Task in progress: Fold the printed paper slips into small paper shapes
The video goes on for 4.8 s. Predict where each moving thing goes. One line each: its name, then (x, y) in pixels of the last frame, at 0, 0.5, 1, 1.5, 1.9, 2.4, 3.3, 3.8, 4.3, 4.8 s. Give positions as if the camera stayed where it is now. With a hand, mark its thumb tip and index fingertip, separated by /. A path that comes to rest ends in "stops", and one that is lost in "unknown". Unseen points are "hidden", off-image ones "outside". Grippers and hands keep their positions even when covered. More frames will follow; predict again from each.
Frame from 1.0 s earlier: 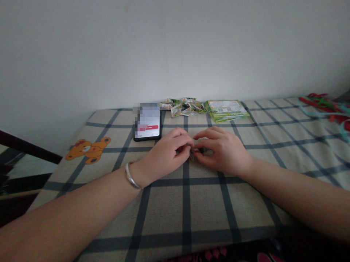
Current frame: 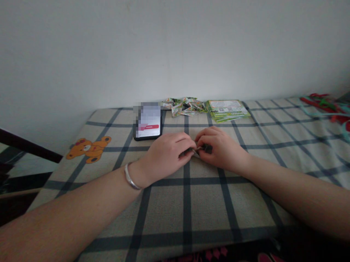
left hand: (193, 152)/(194, 150) (193, 152)/(194, 153) (190, 153)/(191, 154) (191, 153)/(192, 153) (188, 150)/(189, 150) (189, 151)/(188, 150) (190, 149)/(183, 150) (192, 150)/(182, 150) (191, 151)/(182, 148) (191, 152)/(189, 154)
right hand: (200, 150)/(199, 151) (199, 151)/(197, 152) (204, 148)/(203, 148) (204, 147)/(204, 150) (203, 150)/(210, 149) (202, 154)/(205, 151) (199, 150)/(200, 149) (196, 149)/(202, 150) (197, 149)/(201, 147) (202, 154)/(197, 156)

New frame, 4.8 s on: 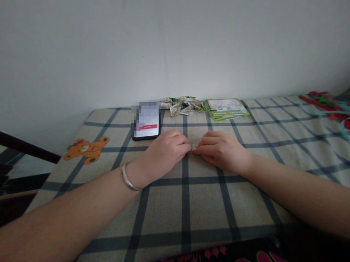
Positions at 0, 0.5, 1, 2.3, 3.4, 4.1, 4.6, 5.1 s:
small folded printed paper shape: (194, 148) (193, 148) (192, 148) (194, 148) (195, 146) (193, 123) (181, 106) (181, 107)
left hand: (188, 151)/(187, 153) (179, 154)/(186, 154) (174, 153)/(178, 155) (189, 154)/(189, 145) (189, 149)/(185, 145) (187, 146)/(188, 143) (186, 146)/(185, 145) (187, 147)/(186, 146)
right hand: (200, 153)/(195, 156) (203, 154)/(195, 155) (208, 152)/(203, 155) (203, 151)/(202, 148) (202, 147)/(199, 145) (206, 127)/(203, 129) (192, 112)/(189, 115) (198, 110)/(195, 107)

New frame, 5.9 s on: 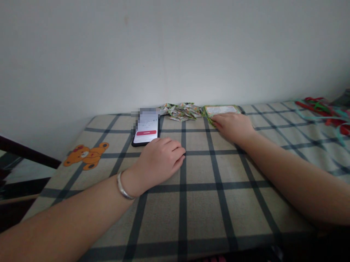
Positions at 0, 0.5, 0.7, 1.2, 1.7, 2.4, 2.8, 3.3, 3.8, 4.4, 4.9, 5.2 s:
green-edged printed paper slip: (223, 111) (222, 112) (222, 112) (220, 120) (204, 134) (185, 157) (188, 168) (189, 166) (189, 161) (189, 159) stops
left hand: (184, 156)/(182, 155) (184, 157)/(183, 156) (183, 157)/(183, 156) (182, 157)/(182, 154) (179, 153)/(185, 142) (181, 155)/(186, 145) (180, 157)/(185, 149) (183, 155)/(185, 153) (185, 160)/(185, 149) (181, 159)/(186, 150) (179, 158)/(173, 150) (179, 158)/(173, 152)
right hand: (216, 122)/(214, 121) (217, 122)/(218, 124) (216, 123)/(218, 125) (211, 132)/(214, 134) (200, 152)/(202, 154) (201, 179)/(197, 179) (207, 185)/(202, 184) (196, 163)/(199, 163) (195, 154)/(199, 155) (194, 148)/(198, 148) (193, 147)/(196, 145) (193, 146)/(192, 142)

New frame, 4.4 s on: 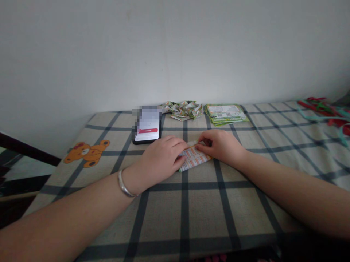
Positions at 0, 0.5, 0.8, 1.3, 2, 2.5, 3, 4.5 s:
green-edged printed paper slip: (193, 156) (192, 155) (192, 155) (192, 155) (192, 156) (192, 156) (193, 159) (190, 148)
left hand: (185, 156)/(189, 148) (183, 155)/(176, 147) (182, 155)/(176, 149) (182, 155)/(178, 148) (182, 155)/(180, 147) (183, 155)/(183, 147) (182, 154)/(185, 148) (178, 142)/(178, 137)
right hand: (197, 146)/(202, 146) (197, 144)/(200, 143) (196, 144)/(196, 140) (195, 148)/(196, 141) (194, 149)/(196, 144) (194, 149)/(194, 143) (195, 151)/(194, 146) (200, 143)/(199, 136)

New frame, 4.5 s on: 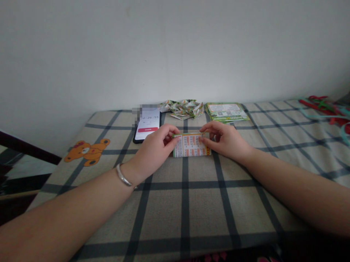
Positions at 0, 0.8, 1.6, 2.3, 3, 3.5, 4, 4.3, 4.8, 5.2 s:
left hand: (179, 139)/(179, 134) (178, 137)/(176, 134) (176, 138)/(175, 139) (176, 141)/(176, 141) (176, 143)/(175, 140) (178, 145)/(180, 145) (180, 150)/(180, 148) (185, 153)/(180, 147) (182, 151)/(179, 146) (189, 155)/(191, 157)
right hand: (201, 140)/(201, 133) (202, 136)/(205, 130) (201, 140)/(202, 135) (201, 141)/(201, 140) (200, 141)/(198, 137) (201, 143)/(195, 147) (198, 150)/(196, 148) (195, 154)/(196, 148) (195, 153)/(196, 147) (197, 151)/(197, 147)

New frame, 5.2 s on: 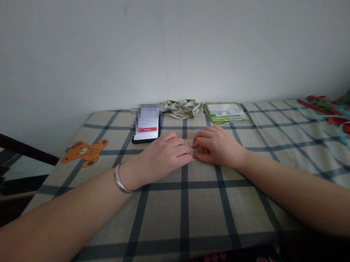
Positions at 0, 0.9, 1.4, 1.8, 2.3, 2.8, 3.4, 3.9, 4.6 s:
left hand: (187, 157)/(189, 159) (184, 161)/(188, 163) (184, 161)/(189, 163) (184, 162)/(187, 163) (183, 162)/(186, 163) (183, 163)/(186, 164) (185, 159)/(189, 160) (185, 159)/(188, 161) (179, 161)/(177, 165)
right hand: (195, 153)/(195, 149) (195, 162)/(191, 164) (197, 161)/(195, 165) (203, 161)/(201, 165) (212, 159)/(208, 165) (217, 158)/(211, 164) (200, 159)/(194, 160) (200, 160)/(195, 162) (206, 161)/(200, 164)

